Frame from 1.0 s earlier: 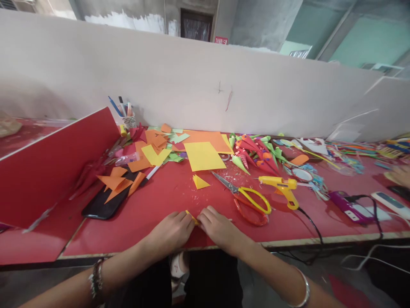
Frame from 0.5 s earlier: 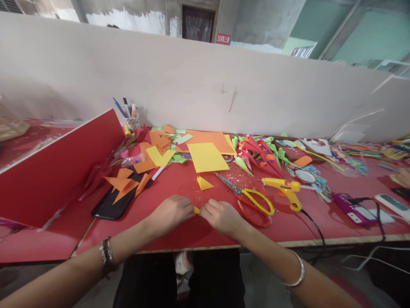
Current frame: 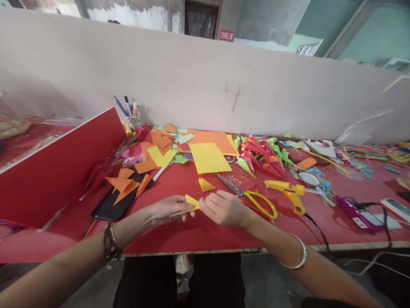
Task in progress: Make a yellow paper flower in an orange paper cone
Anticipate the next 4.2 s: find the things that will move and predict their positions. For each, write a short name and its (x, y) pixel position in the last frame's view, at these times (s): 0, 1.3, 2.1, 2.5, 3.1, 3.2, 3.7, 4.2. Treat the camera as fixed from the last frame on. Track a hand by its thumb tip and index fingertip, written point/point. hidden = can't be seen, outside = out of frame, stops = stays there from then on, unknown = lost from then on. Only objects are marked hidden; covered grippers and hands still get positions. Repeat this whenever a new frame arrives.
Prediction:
yellow folded paper petal piece: (192, 203) (188, 209) (190, 213) (193, 213) (189, 218) (190, 215) (183, 207) (183, 203)
thin wooden stick: (183, 212) (190, 211) hidden hidden hidden hidden (193, 211) (200, 206)
left hand: (196, 207)/(194, 215) (192, 206)/(187, 222) (190, 214)/(177, 230) (188, 211)/(181, 218) (184, 213)/(177, 219) (183, 210)/(177, 216) (178, 202)/(172, 203) (180, 203)/(171, 202)
right hand: (205, 207)/(201, 203) (197, 210)/(201, 211) (196, 212)/(198, 215) (199, 213)/(201, 215) (192, 217)/(199, 233) (192, 216)/(199, 231) (196, 217)/(198, 227) (209, 208)/(212, 217)

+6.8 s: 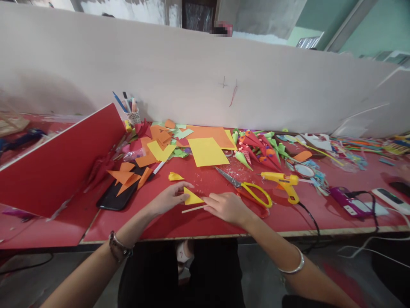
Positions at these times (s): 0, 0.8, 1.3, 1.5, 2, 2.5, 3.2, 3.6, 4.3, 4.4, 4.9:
yellow folded paper petal piece: (192, 198) (194, 200) (193, 200) (194, 202) (194, 203) (192, 202) (191, 204) (199, 221) (200, 220) (200, 224) (207, 231)
left hand: (192, 196)/(194, 191) (200, 206)/(193, 215) (198, 204)/(196, 212) (197, 207)/(196, 216) (197, 205)/(191, 219) (195, 205)/(193, 215) (193, 202)/(187, 219) (196, 222)/(197, 219) (193, 217)/(191, 221) (194, 220)/(191, 222) (202, 226)/(201, 223)
right hand: (205, 209)/(201, 198) (202, 207)/(207, 206) (201, 208)/(206, 206) (202, 208)/(208, 214) (202, 207)/(205, 214) (201, 207)/(205, 208) (198, 208)/(202, 208) (200, 219)/(205, 231) (201, 220)/(207, 228) (201, 222)/(209, 233) (206, 226)/(214, 238)

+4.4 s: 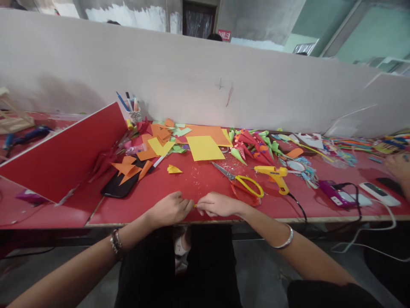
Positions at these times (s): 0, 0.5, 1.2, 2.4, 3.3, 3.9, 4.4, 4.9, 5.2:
yellow folded paper petal piece: (195, 206) (200, 209) (183, 188) (189, 170) (187, 168) (187, 170) (185, 168) (185, 169) (190, 168)
left hand: (190, 205)/(188, 208) (197, 207)/(196, 206) (185, 193)/(180, 191) (188, 171)/(191, 174) (186, 167)/(189, 166) (187, 168)/(190, 167) (186, 171)/(188, 172) (181, 171)/(187, 172) (169, 159)/(175, 157)
right hand: (196, 206)/(203, 217) (201, 209)/(207, 220) (206, 191)/(205, 194) (191, 166)/(187, 163) (191, 164)/(192, 162) (192, 164)/(191, 163) (190, 168)/(190, 167) (191, 167)/(190, 169) (195, 166)/(194, 168)

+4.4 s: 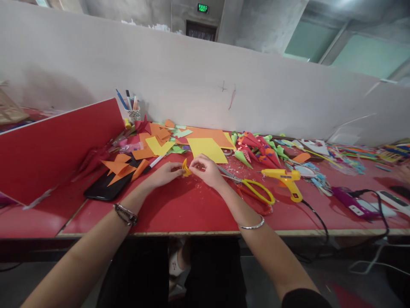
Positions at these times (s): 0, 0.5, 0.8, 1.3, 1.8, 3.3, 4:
yellow folded paper petal piece: (172, 168) (172, 168) (172, 168) (172, 167) (177, 159) (185, 165) (188, 166)
yellow folded paper petal piece: (186, 169) (185, 169) (191, 169) (194, 170) stops
left hand: (187, 171)/(188, 173) (181, 172)/(187, 174) (167, 158)/(174, 157) (168, 159)/(172, 161) (171, 159)/(171, 158) (183, 163)/(185, 162) (183, 164)/(188, 164)
right hand: (191, 168)/(191, 167) (193, 167)/(191, 170) (197, 167)/(195, 169) (202, 162)/(197, 163) (196, 163)/(195, 167) (187, 169)/(186, 170) (187, 167)/(187, 169)

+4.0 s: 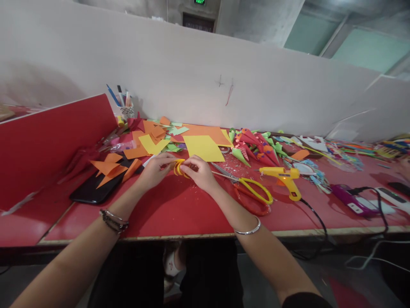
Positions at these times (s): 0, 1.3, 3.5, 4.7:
yellow folded paper petal piece: (179, 167) (179, 169) (167, 174) (175, 160)
yellow hot glue gun: (284, 177) (284, 177) (284, 177) (223, 132)
left hand: (177, 164)/(182, 163) (177, 163)/(180, 161) (164, 170)/(167, 171) (172, 156)/(176, 157)
right hand: (180, 167)/(181, 168) (187, 164)/(184, 159) (281, 189)/(290, 182) (223, 144)/(225, 138)

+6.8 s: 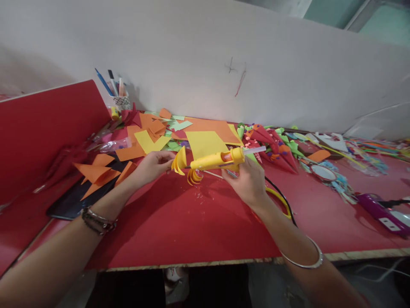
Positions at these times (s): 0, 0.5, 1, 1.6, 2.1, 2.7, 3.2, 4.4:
yellow folded paper petal piece: (179, 161) (181, 162) (183, 164) (184, 166) (187, 167) (179, 170) (162, 179) (179, 183)
yellow folded paper petal piece: (194, 177) (194, 177) (194, 177) (194, 177) (194, 177) (194, 177) (194, 177) (194, 188)
yellow hot glue gun: (221, 159) (221, 159) (223, 157) (228, 153) (230, 151) (295, 153) (301, 183) (306, 189)
left hand: (178, 161)/(176, 167) (179, 161)/(178, 167) (180, 163)/(178, 168) (181, 165)/(181, 170) (181, 166)/(181, 171) (177, 167)/(175, 172) (158, 176)/(159, 177) (176, 178)/(179, 179)
right hand: (225, 167)/(227, 157) (228, 166)/(228, 158) (230, 165)/(231, 159) (233, 162)/(234, 156) (235, 161)/(236, 154) (289, 165)/(291, 162) (298, 194)/(302, 194) (199, 186)/(195, 189)

